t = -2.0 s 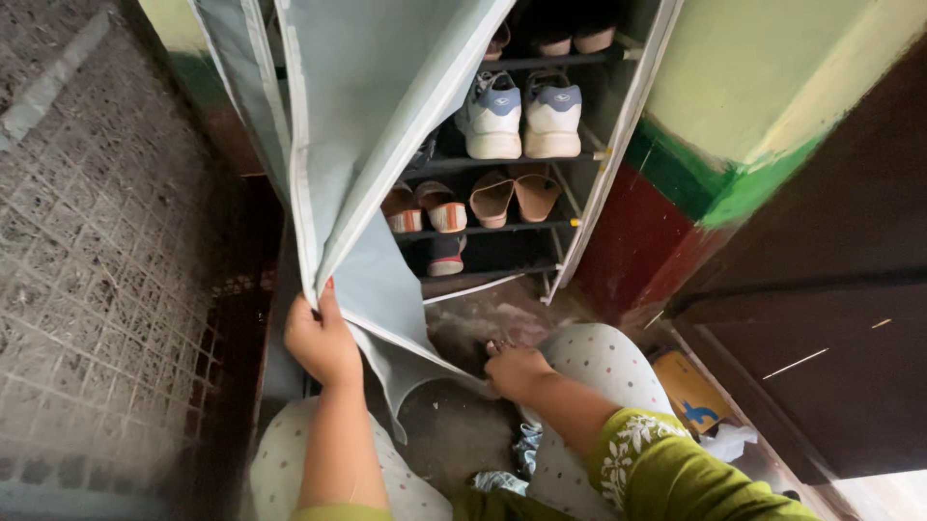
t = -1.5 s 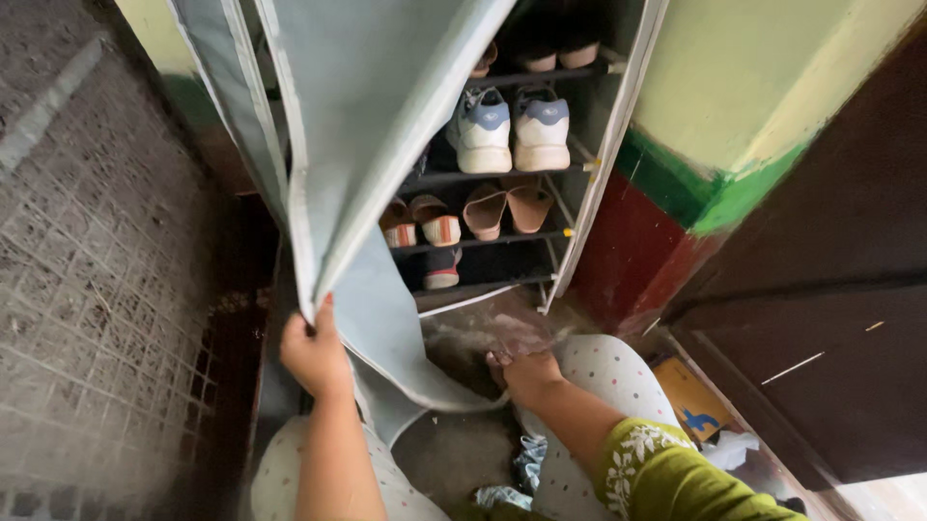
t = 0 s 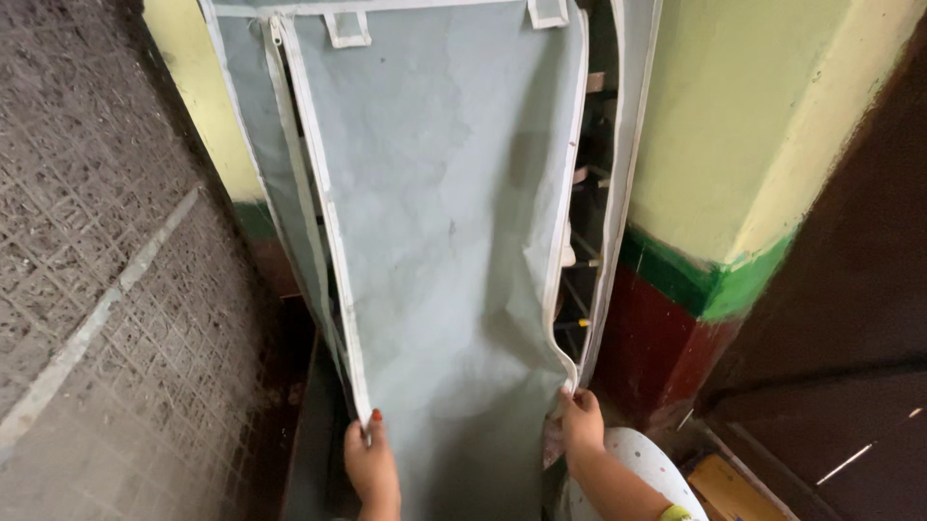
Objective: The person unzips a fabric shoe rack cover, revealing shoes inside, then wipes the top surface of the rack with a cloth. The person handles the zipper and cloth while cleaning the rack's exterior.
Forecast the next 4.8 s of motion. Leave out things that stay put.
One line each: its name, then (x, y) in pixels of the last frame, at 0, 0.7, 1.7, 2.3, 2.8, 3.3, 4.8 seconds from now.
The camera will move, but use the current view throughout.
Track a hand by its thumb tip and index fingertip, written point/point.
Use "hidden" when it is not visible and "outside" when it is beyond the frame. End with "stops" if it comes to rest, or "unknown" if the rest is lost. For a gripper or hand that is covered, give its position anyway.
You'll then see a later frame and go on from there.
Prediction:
grey fabric flap of shoe rack cover: (449, 282) (478, 253) (472, 252) (438, 284) (417, 160) stops
light blue patterned cloth: outside outside outside outside (519, 455) (513, 433) outside
left hand: (376, 411)/(369, 420) (490, 446)/(489, 444) (468, 445)/(456, 448) (413, 410)/(375, 407) (435, 394)/(414, 392) (460, 387)/(447, 389) (480, 430)/(496, 423)
right hand: (563, 389)/(561, 395) (488, 469)/(491, 444) (500, 438)/(511, 442) (560, 477)/(559, 457) outside (520, 515)/(510, 500) (517, 437)/(500, 415)

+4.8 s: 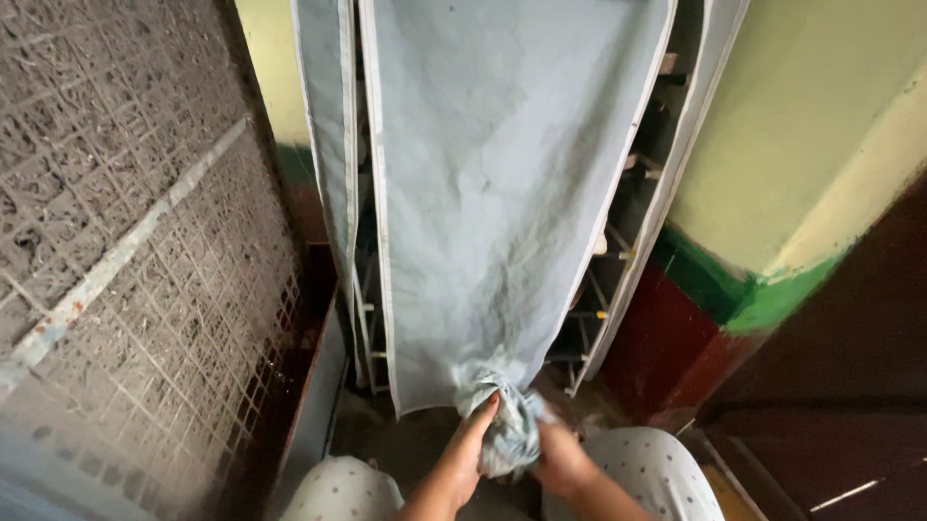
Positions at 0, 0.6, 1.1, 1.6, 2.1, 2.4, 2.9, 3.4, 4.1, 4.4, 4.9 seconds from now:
light blue patterned cloth: (501, 417) (487, 362) (578, 179) outside outside outside outside (702, 19) (731, 50) outside outside
left hand: (489, 398)/(504, 397) (469, 377)/(488, 367) (461, 200)/(458, 164) outside outside outside outside outside outside outside outside
right hand: (522, 411)/(508, 390) (481, 413)/(474, 362) (546, 257)/(560, 209) (523, 74)/outside (488, 9)/outside outside outside (669, 118)/(664, 75) (688, 129)/(699, 84) (648, 112)/(652, 57) (590, 46)/outside

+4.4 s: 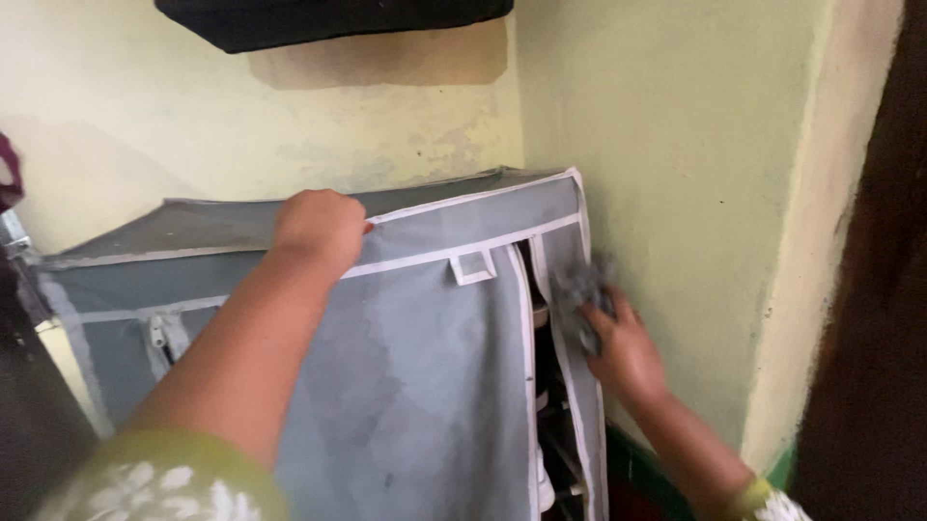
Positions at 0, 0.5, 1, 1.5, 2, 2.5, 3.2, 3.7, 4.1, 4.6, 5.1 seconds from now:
light blue patterned cloth: (584, 301) (524, 242) (450, 268) (453, 285) (451, 281) (505, 249) (455, 282) (401, 180) (394, 177) (473, 242) (404, 189)
left hand: (358, 230)/(348, 238) (360, 237)/(355, 241) (360, 246)/(362, 248) (356, 245)/(363, 245) (356, 245)/(363, 246) (243, 255)/(234, 264) (240, 260)/(234, 265) (241, 261)/(228, 266) (184, 177)/(170, 211) (220, 203)/(204, 217) (219, 224)/(211, 237)
right hand: (591, 358)/(580, 305) (505, 319)/(497, 237) (444, 329)/(438, 265) (461, 344)/(438, 281) (437, 332)/(417, 270) (470, 278)/(495, 224) (434, 335)/(434, 265) (399, 254)/(372, 181) (398, 176)/(374, 160) (480, 251)/(485, 240) (408, 192)/(402, 180)

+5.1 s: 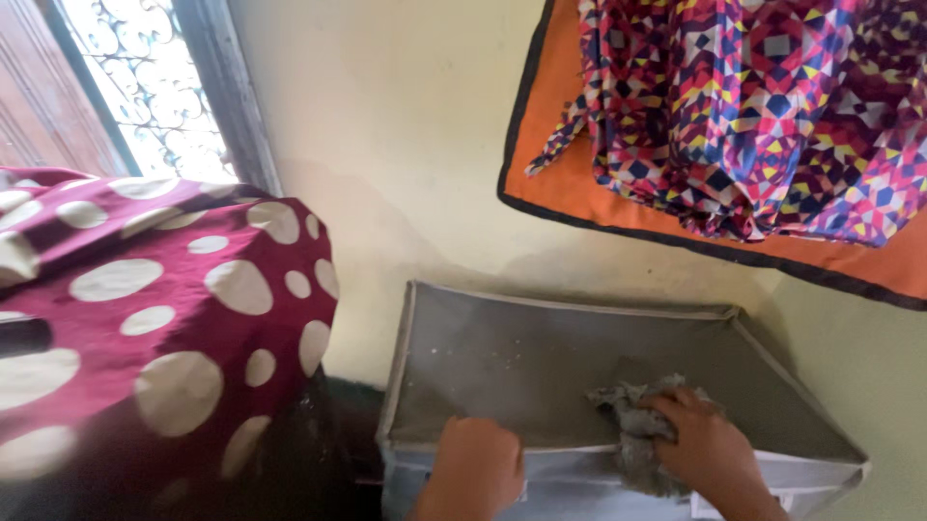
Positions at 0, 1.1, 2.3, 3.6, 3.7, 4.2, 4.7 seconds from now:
light blue patterned cloth: (649, 427) (436, 410) (402, 371) (426, 348) (413, 336) (413, 383) (392, 393)
left hand: (512, 466)/(500, 465) (402, 441)/(367, 415) (412, 444)/(395, 425) (407, 438)/(392, 420) (406, 438)/(395, 420) (409, 438)/(394, 421) (408, 442)/(396, 433)
right hand: (658, 445)/(643, 403) (453, 484)/(414, 396) (441, 394)/(386, 371) (448, 366)/(418, 344) (448, 364)/(414, 335) (435, 414)/(403, 367) (441, 419)/(397, 399)

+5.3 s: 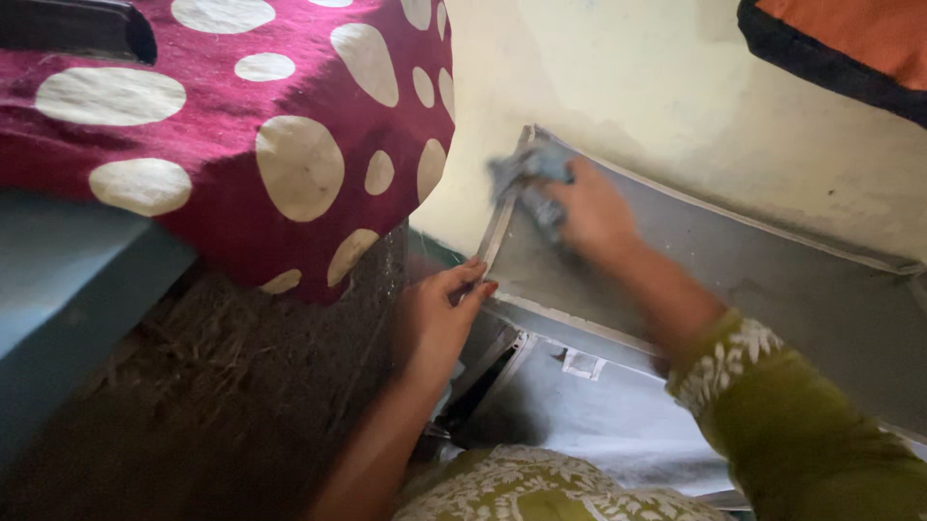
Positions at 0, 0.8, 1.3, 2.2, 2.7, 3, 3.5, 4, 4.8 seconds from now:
light blue patterned cloth: (530, 181) (471, 265) (468, 253) (489, 192) (557, 111) (491, 191) (506, 242) (653, 241) (641, 242)
left hand: (490, 286)/(478, 267) (480, 297)/(468, 290) (488, 294)/(463, 282) (488, 287)/(478, 268) (482, 294)/(476, 272) (478, 295)/(474, 274) (488, 268)/(471, 257) (494, 272)/(497, 231) (528, 256)/(514, 196)
right hand: (552, 223)/(532, 187) (552, 299)/(496, 283) (543, 282)/(487, 256) (546, 235)/(503, 194) (575, 160)/(571, 108) (530, 227)/(501, 190) (529, 299)/(506, 244) (637, 294)/(649, 220) (640, 278)/(640, 235)

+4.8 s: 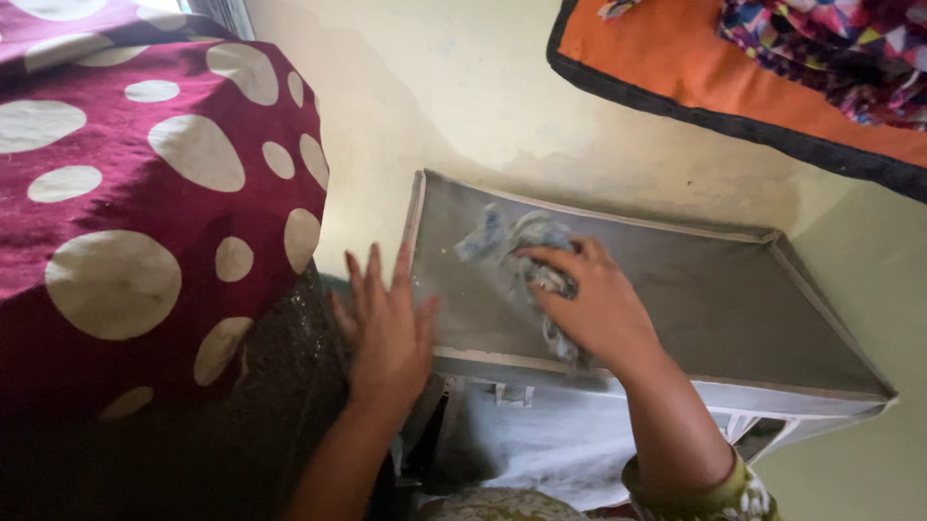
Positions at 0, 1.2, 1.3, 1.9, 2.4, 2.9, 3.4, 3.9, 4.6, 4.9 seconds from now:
light blue patterned cloth: (524, 260) (502, 291) (514, 264) (435, 205) (423, 204) (413, 223) (404, 246) (392, 270) (420, 202) (381, 249)
left hand: (429, 294)/(401, 242) (468, 318)/(468, 268) (422, 320)/(412, 265) (383, 314)/(382, 318) (388, 313)/(387, 318) (384, 309)/(386, 318) (386, 315)/(382, 308) (387, 315)/(389, 326) stops
right hand: (530, 293)/(523, 254) (491, 343)/(505, 278) (500, 312)/(512, 251) (463, 237)/(424, 193) (457, 233)/(417, 199) (424, 237)/(429, 193) (440, 267)/(398, 248) (445, 287)/(394, 272) (457, 225)/(419, 196) (439, 261)/(383, 235)

